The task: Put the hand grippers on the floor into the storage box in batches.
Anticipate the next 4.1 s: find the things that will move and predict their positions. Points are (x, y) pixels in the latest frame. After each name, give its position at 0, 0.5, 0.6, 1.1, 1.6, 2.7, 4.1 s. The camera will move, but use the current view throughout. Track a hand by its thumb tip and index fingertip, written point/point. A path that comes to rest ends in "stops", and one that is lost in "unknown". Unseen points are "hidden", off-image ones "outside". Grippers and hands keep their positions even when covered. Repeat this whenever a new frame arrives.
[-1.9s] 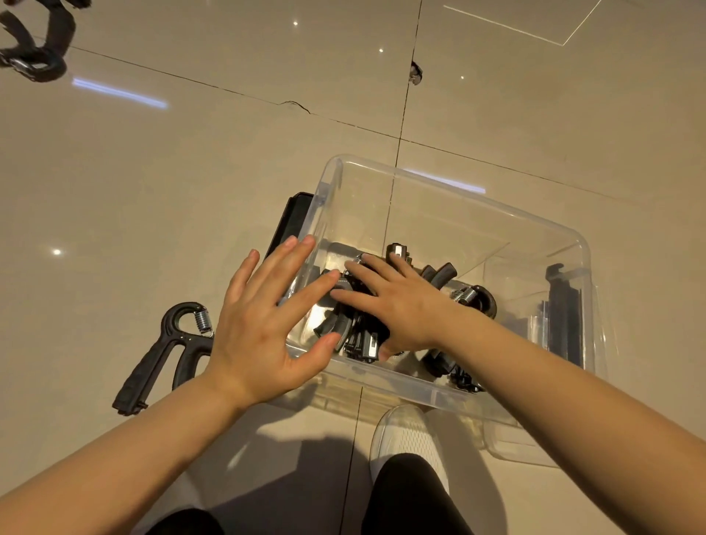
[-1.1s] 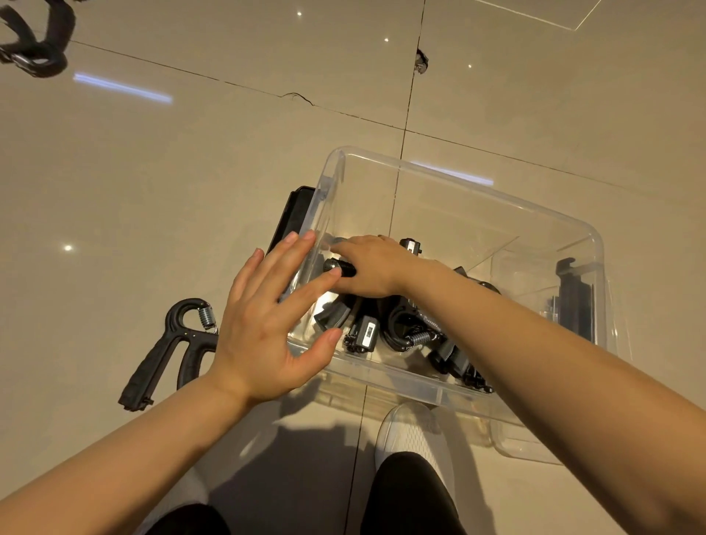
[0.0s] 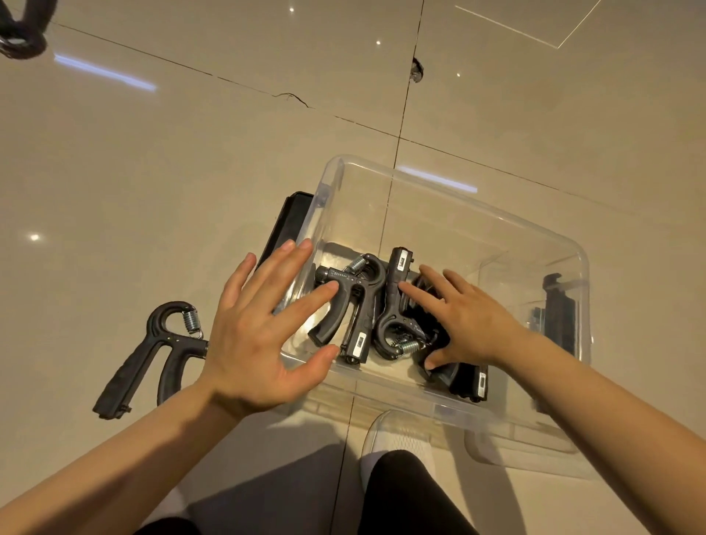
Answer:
dark gray hand gripper: (158, 350) (158, 350) (158, 350) (158, 350) (129, 337) (487, 307) (467, 340)
left hand: (336, 330)/(337, 276) (335, 338)/(321, 256) (267, 344)/(238, 263) (171, 412)/(122, 351) (145, 369)/(109, 327) (376, 350)/(362, 269) (370, 340)/(352, 281)
right hand: (420, 363)/(402, 277) (398, 335)/(394, 260) (360, 294)/(357, 230) (182, 348)/(172, 304) (181, 331)/(169, 284) (458, 306)/(474, 256) (440, 333)/(456, 278)

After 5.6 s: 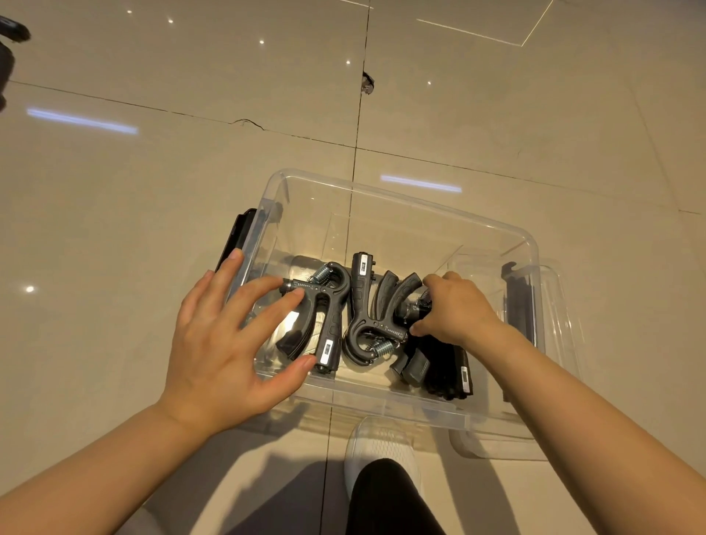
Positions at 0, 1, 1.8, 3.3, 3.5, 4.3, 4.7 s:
dark gray hand gripper: (439, 331) (437, 344) (445, 355) hidden hidden hidden hidden
right hand: (407, 330)/(422, 283) (408, 332)/(422, 294) (431, 354)/(436, 301) unknown

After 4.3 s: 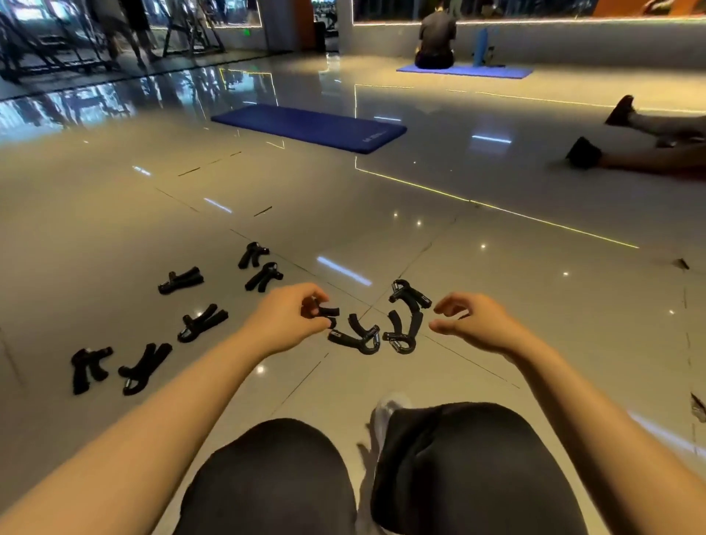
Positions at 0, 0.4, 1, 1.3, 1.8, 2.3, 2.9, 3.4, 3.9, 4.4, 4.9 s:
dark gray hand gripper: (357, 338) (357, 338) (357, 338) (357, 338) (362, 333) (355, 305) (357, 301) (354, 280) (340, 185) (334, 190) (432, 211)
dark gray hand gripper: (403, 333) (403, 333) (403, 333) (403, 333) (398, 327) (390, 298) (389, 293) (392, 285) (381, 197) (370, 206) (475, 231)
left hand: (331, 320)/(332, 299) (336, 290)/(340, 270) (342, 329)/(355, 305) (331, 344)/(355, 317) (345, 336)/(358, 317) (357, 308)/(364, 287) (362, 304)/(363, 287) (361, 284)/(367, 267) (351, 181)/(360, 168) (351, 179)/(348, 155) (445, 205)/(459, 189)
right hand: (427, 321)/(430, 308) (406, 293)/(418, 288) (389, 316)/(405, 306) (388, 327)/(404, 312) (392, 325)/(410, 301) (381, 303)/(395, 277) (380, 300)/(394, 275) (377, 293)/(391, 270) (366, 210)/(379, 173) (355, 208)/(381, 177) (456, 229)/(501, 193)

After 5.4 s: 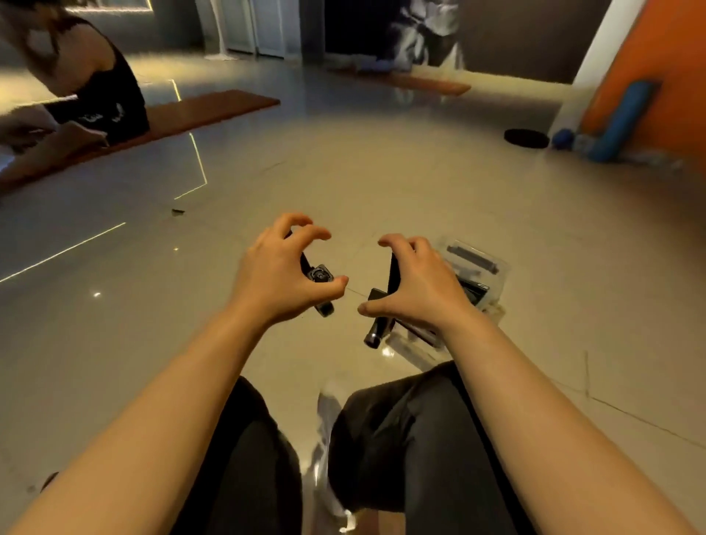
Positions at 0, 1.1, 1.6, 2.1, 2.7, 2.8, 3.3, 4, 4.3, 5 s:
dark gray hand gripper: (319, 282) (427, 274) (467, 272) (464, 278) (496, 257) (508, 245) (508, 253) (485, 269) (484, 273) (474, 263)
dark gray hand gripper: (385, 300) (507, 289) (488, 255) (474, 260) (499, 234) (502, 231) (481, 247) (456, 285) (450, 292) (446, 298)
left hand: (349, 275)/(333, 231) (445, 288)/(435, 267) (490, 277)/(466, 252) (485, 282)/(456, 262) (513, 264)/(481, 241) (525, 252)/(495, 229) (534, 252)/(496, 244) (505, 263)/(474, 265) (503, 266)/(473, 270) (492, 256)/(462, 260)
right hand: (357, 307)/(376, 238) (496, 301)/(495, 249) (497, 285)/(464, 231) (485, 276)/(453, 232) (513, 253)/(478, 223) (516, 247)/(481, 218) (497, 255)/(458, 238) (474, 279)/(433, 289) (447, 269)/(423, 283) (438, 283)/(418, 287)

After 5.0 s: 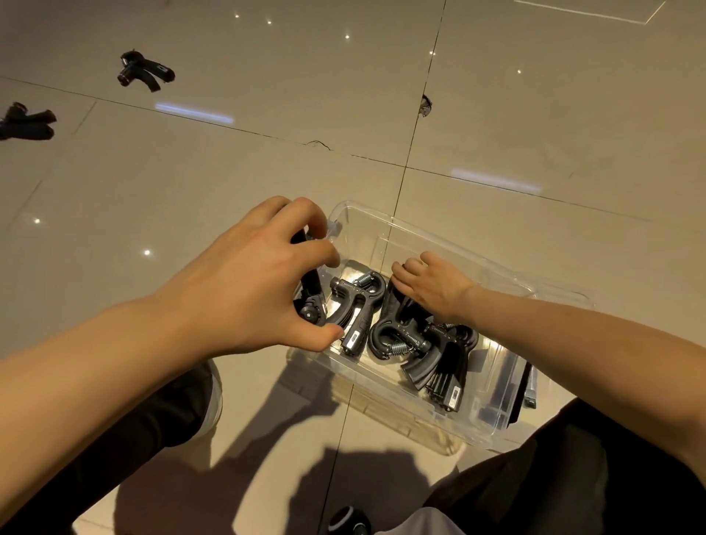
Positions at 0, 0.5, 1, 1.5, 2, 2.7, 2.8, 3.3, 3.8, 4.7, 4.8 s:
dark gray hand gripper: (309, 289) (305, 285) (333, 271) (342, 291) (346, 305) (345, 300) (345, 300) (345, 300) hidden hidden hidden
left hand: (338, 328)/(327, 268) (338, 324)/(327, 261) (358, 316)/(347, 145) (355, 359)/(329, 207) (348, 355)/(287, 276) (325, 363)/(292, 279) (305, 355)/(284, 281) outside outside outside outside
right hand: (424, 303)/(393, 266) (425, 301)/(384, 276) (391, 295)/(391, 227) (363, 322)/(347, 297) (383, 333)/(368, 327) (394, 311)/(383, 286) (379, 328)/(372, 294) (119, 401)/(126, 306) outside outside outside

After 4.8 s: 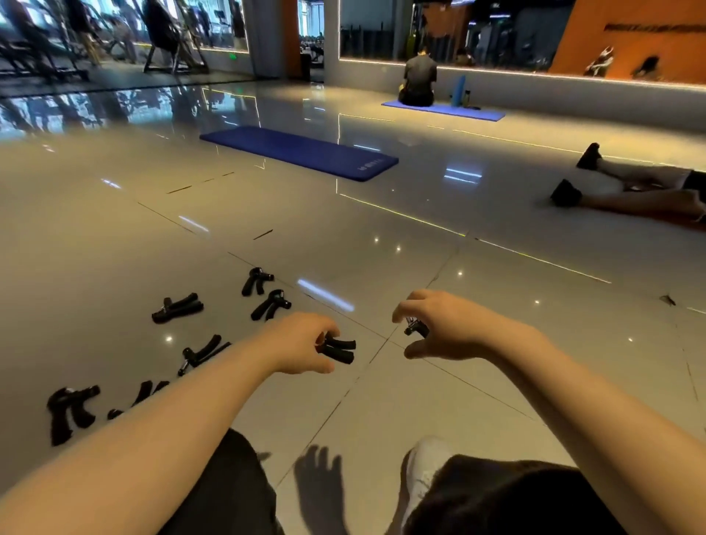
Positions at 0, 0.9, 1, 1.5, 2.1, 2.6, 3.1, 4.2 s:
black hand gripper: (335, 347) (335, 347) (335, 347) (335, 347) (332, 337) (323, 312) (324, 320) (318, 309)
dark gray hand gripper: (416, 327) (416, 327) (416, 327) (416, 327) (421, 327) (411, 320) (384, 316) (376, 319)
left hand: (339, 359)/(344, 325) (339, 366)/(352, 347) (337, 368)/(350, 349) (339, 377)/(355, 353) (343, 355)/(363, 332) (333, 317)/(337, 296) (334, 320)/(332, 307) (329, 310)/(335, 306)
right hand: (402, 349)/(391, 314) (407, 361)/(412, 344) (412, 351)/(416, 336) (423, 343)/(432, 334) (423, 348)/(436, 331) (418, 331)/(426, 315) (379, 310)/(389, 304) (373, 317)/(372, 302)

